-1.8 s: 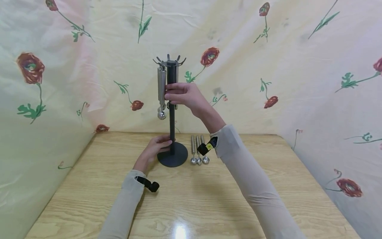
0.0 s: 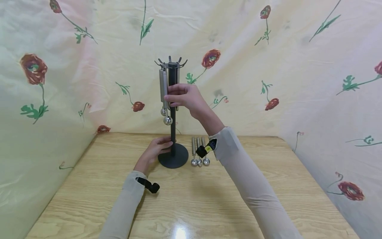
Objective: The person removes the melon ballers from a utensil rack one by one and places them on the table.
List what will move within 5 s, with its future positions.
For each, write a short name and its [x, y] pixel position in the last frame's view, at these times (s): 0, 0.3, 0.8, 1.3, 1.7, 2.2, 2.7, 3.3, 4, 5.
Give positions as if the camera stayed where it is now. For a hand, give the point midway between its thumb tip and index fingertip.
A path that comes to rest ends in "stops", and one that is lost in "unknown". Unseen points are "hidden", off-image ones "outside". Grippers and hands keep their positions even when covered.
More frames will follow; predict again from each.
steel melon baller: [165, 95] [166, 94] [163, 99] [178, 118] [196, 129] [209, 138] [211, 144] [212, 148] [210, 150] [209, 150]
right hand: [172, 94] [171, 92] [170, 101] [184, 117] [201, 127] [214, 135] [217, 141] [218, 144] [216, 145] [215, 146]

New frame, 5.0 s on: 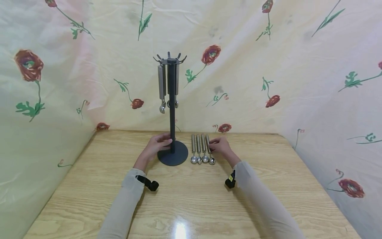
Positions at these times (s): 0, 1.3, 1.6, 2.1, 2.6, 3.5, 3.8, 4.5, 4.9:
steel melon baller: [177, 86] [177, 86] [177, 86] [177, 86] [178, 86] [180, 86] [181, 84] [183, 81] [184, 80]
right hand: [215, 144] [197, 104] [190, 90] [184, 81] [183, 83] [186, 83] [187, 80] [188, 78] [189, 76]

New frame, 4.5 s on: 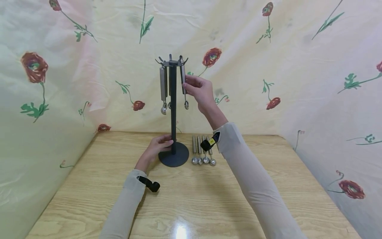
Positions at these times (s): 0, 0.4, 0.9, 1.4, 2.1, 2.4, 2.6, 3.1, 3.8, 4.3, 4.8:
steel melon baller: [184, 83] [185, 82] [188, 92] [198, 111] [214, 138] [216, 141] [216, 144] [216, 145] [214, 148] stops
right hand: [189, 79] [191, 78] [194, 89] [204, 109] [221, 135] [222, 138] [222, 140] [223, 142] [221, 143] stops

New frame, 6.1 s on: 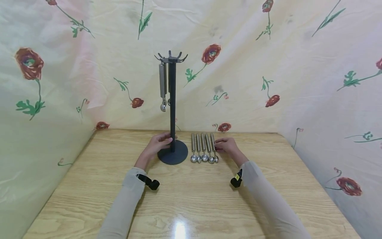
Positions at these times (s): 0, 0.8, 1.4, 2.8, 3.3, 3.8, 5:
steel melon baller: [162, 86] [162, 86] [162, 86] [169, 93] [169, 92] [169, 95] [197, 117]
right hand: [221, 143] [221, 135] [203, 108] [177, 94] [177, 92] [177, 92] [202, 115]

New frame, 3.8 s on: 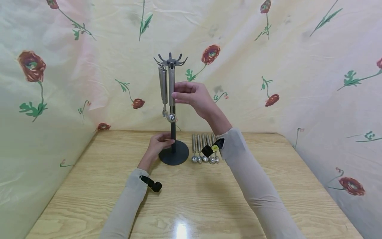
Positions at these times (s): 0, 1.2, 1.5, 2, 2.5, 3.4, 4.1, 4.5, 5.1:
steel melon baller: [172, 92] [197, 115] [209, 123] [222, 134] [223, 142] [220, 146] stops
right hand: [178, 91] [203, 114] [215, 121] [229, 131] [228, 138] [226, 142] stops

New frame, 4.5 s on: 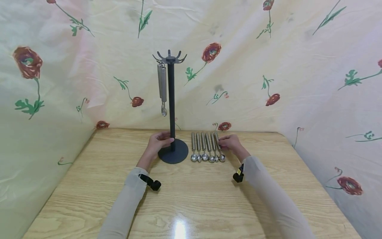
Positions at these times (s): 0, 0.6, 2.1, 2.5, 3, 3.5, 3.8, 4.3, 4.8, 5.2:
steel melon baller: [164, 90] [164, 90] [164, 90] [164, 90] [170, 92] stops
right hand: [224, 141] [226, 142] [206, 109] [190, 95] [180, 90] [177, 93] stops

